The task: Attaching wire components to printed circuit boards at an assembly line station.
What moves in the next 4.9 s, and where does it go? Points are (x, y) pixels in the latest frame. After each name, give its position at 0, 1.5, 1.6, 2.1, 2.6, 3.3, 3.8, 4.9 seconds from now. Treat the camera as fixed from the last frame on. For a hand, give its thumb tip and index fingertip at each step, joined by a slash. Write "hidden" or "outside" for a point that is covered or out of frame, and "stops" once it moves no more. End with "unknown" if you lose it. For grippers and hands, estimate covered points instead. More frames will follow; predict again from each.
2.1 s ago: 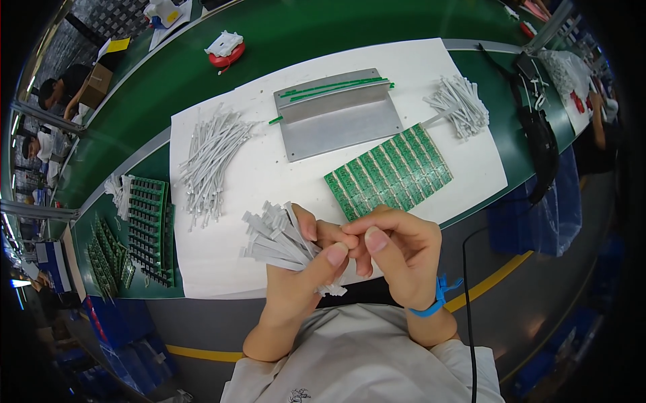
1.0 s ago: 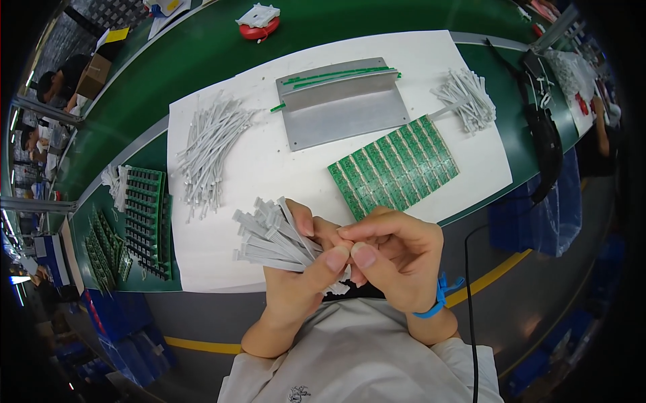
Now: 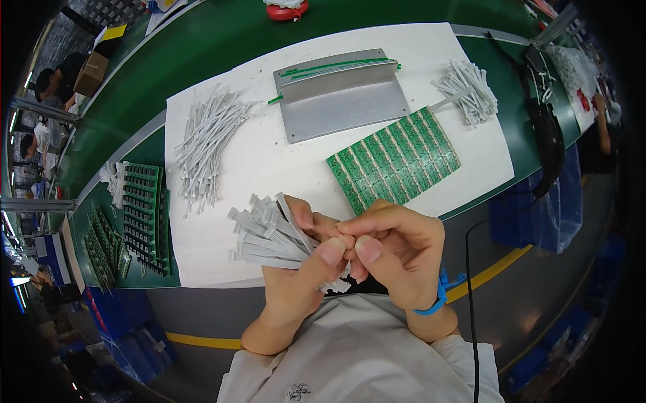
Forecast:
bundle of white wires: (278, 240) (289, 232) (289, 231) (292, 226) (294, 228) (293, 192) (331, 202) (338, 155)
short white connector wire: (441, 104) (441, 104) (441, 104) (441, 104) (441, 104) (441, 104) hidden (389, 155)
left hand: (337, 248)/(302, 220) (337, 239)/(309, 212) (336, 240)/(309, 207) (335, 244)/(314, 200) (334, 246)/(316, 199) (324, 190)/(310, 182) (348, 214)/(350, 166) (370, 167)/(373, 159)
right hand: (358, 252)/(346, 226) (356, 247)/(346, 220) (356, 245)/(344, 219) (351, 242)/(340, 220) (352, 243)/(340, 221) (465, 135)/(468, 117) (442, 114)/(448, 110) (405, 155)/(417, 138)

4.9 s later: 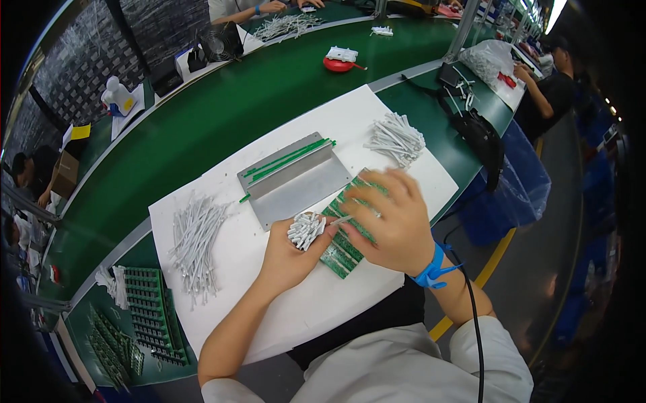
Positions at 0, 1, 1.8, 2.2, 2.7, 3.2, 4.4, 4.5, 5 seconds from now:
bundle of white wires: (306, 231) (316, 274) (319, 273) (322, 273) (326, 273) (325, 273) (291, 255) (254, 239) (312, 217)
short white connector wire: (341, 220) (379, 159) (379, 160) (377, 158) (381, 155) (379, 158) hidden hidden (372, 161)
left hand: (333, 232)/(332, 225) (310, 266)/(322, 244) (309, 260)/(320, 245) (310, 259)/(321, 248) (312, 258)/(321, 247) (313, 257)/(321, 247) (298, 251)/(291, 236) (279, 232)/(268, 231) (331, 199)/(337, 208)
right hand: (354, 215)/(358, 200) (377, 170)/(378, 165) (377, 169)/(380, 163) (377, 169)/(381, 163) (379, 166)/(384, 160) (376, 168)/(383, 163) (366, 154)/(369, 139) (361, 148)/(368, 133) (342, 209)/(342, 205)

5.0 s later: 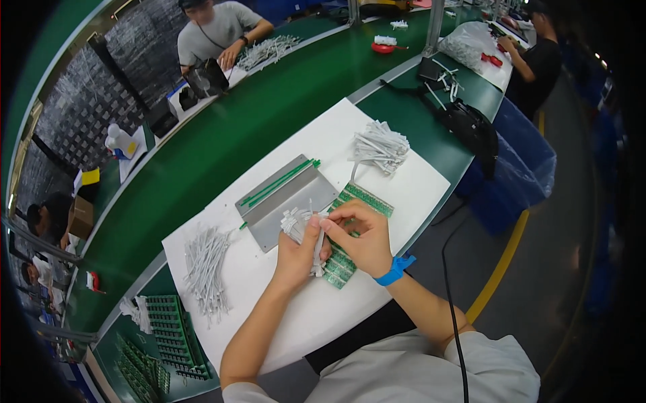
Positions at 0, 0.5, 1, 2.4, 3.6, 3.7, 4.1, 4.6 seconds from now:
bundle of white wires: (302, 234) (307, 283) (314, 288) (317, 289) (286, 267) (283, 265) (285, 263) (275, 263)
short white connector wire: (321, 234) (366, 183) (371, 177) (371, 171) (355, 178) stops
left hand: (316, 216)/(325, 223) (313, 266)/(309, 256) (312, 285)/(322, 262) (309, 283)/(324, 263) (302, 260)/(306, 266) (299, 256)/(306, 267) (284, 256)/(306, 260) (281, 247)/(297, 253)
right hand: (327, 224)/(327, 220) (366, 182)/(369, 183) (370, 183)/(370, 179) (367, 182)/(369, 177) (317, 257)/(315, 238) (310, 264)/(307, 247) (301, 268)/(303, 257) (301, 261)/(306, 257)

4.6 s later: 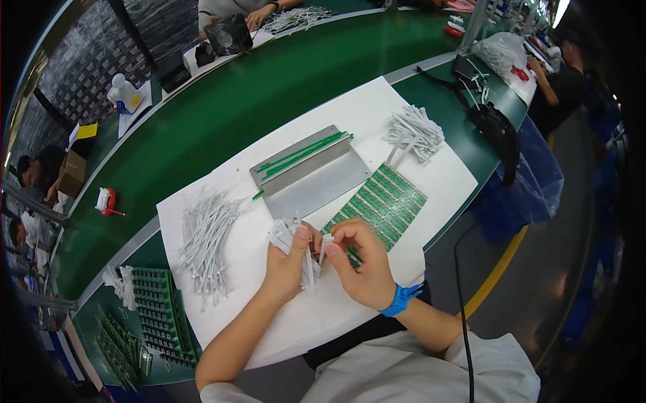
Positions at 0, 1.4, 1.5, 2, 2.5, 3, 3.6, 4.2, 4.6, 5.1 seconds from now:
bundle of white wires: (293, 245) (306, 267) (297, 267) (300, 254) (304, 258) (264, 227) (266, 224) (283, 242) stops
short white connector wire: (325, 247) (411, 169) (411, 169) (411, 169) (411, 168) (410, 168) (411, 168) stops
left hand: (304, 226)/(317, 236) (310, 260)/(318, 240) (309, 253)/(308, 240) (318, 243)/(305, 226) (307, 251)/(305, 246) (281, 214)/(280, 223) (288, 217)/(277, 218) (306, 235)/(291, 244) stops
right hand: (326, 246)/(333, 241) (409, 173)/(411, 169) stops

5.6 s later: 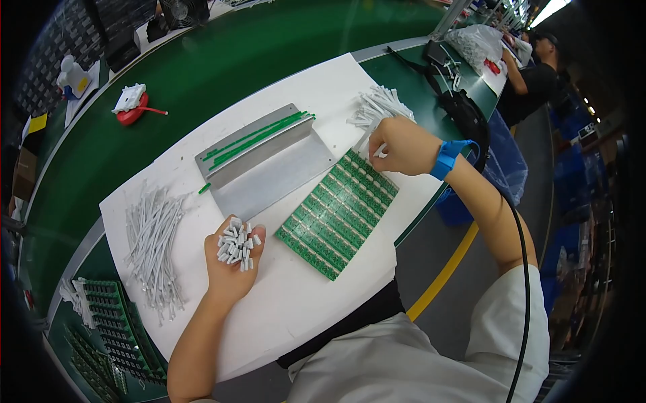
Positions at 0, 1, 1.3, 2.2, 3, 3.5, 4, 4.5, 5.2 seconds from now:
bundle of white wires: (237, 243) (232, 238) (294, 249) (357, 209) (361, 200) (300, 215) (287, 220) (237, 216) (251, 217)
short white connector wire: hidden hidden hidden hidden hidden hidden (326, 224) (392, 168) (382, 164)
left hand: (263, 232)/(244, 247) (256, 232)/(245, 239) (296, 243)/(294, 232) (336, 202)/(347, 188) (338, 198)/(353, 181) (326, 202)/(331, 232) (319, 215)/(316, 220) (257, 201)/(246, 202) (271, 205)/(261, 209)
right hand: (377, 163)/(376, 157) (370, 162)/(372, 153) (385, 197)/(402, 175) (369, 215)/(379, 186) (368, 215)/(379, 183) (354, 218)/(350, 197) (339, 214)/(332, 207) (391, 159)/(382, 166) (382, 170)/(383, 166)

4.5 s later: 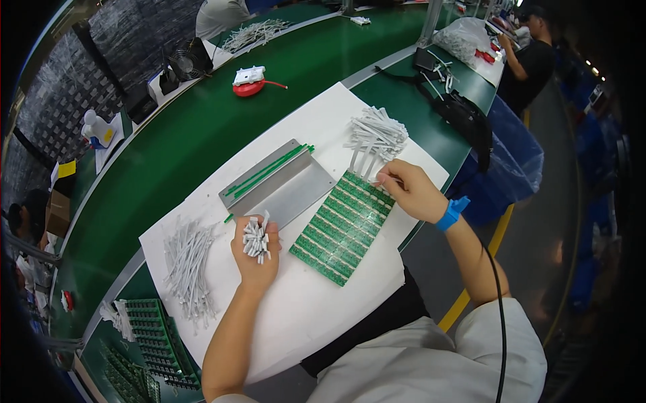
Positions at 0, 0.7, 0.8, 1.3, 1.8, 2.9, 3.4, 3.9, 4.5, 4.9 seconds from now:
bundle of white wires: (256, 238) (268, 238) (268, 237) (268, 238) (268, 238) (297, 252) (317, 260) (305, 252) (304, 252) (327, 263)
short white connector wire: (387, 180) (381, 178) (379, 178) (383, 175) (380, 172) (382, 178) (361, 222) (341, 244) (391, 188) (389, 181)
left hand: (272, 224)/(263, 225) (284, 226)/(276, 230) (284, 226)/(276, 230) (284, 226)/(276, 231) (285, 227)/(276, 230) (301, 249)/(298, 235) (351, 270)/(343, 250) (333, 254)/(331, 248) (300, 258)/(293, 224) (316, 271)/(315, 227)
right hand: (382, 173)/(378, 180) (381, 183)/(382, 180) (381, 184)/(382, 179) (381, 184)/(378, 176) (375, 182)/(373, 173) (385, 179)/(379, 181) (367, 202)/(342, 200) (362, 242)/(360, 230) (384, 191)/(383, 189) (386, 187)/(385, 182)

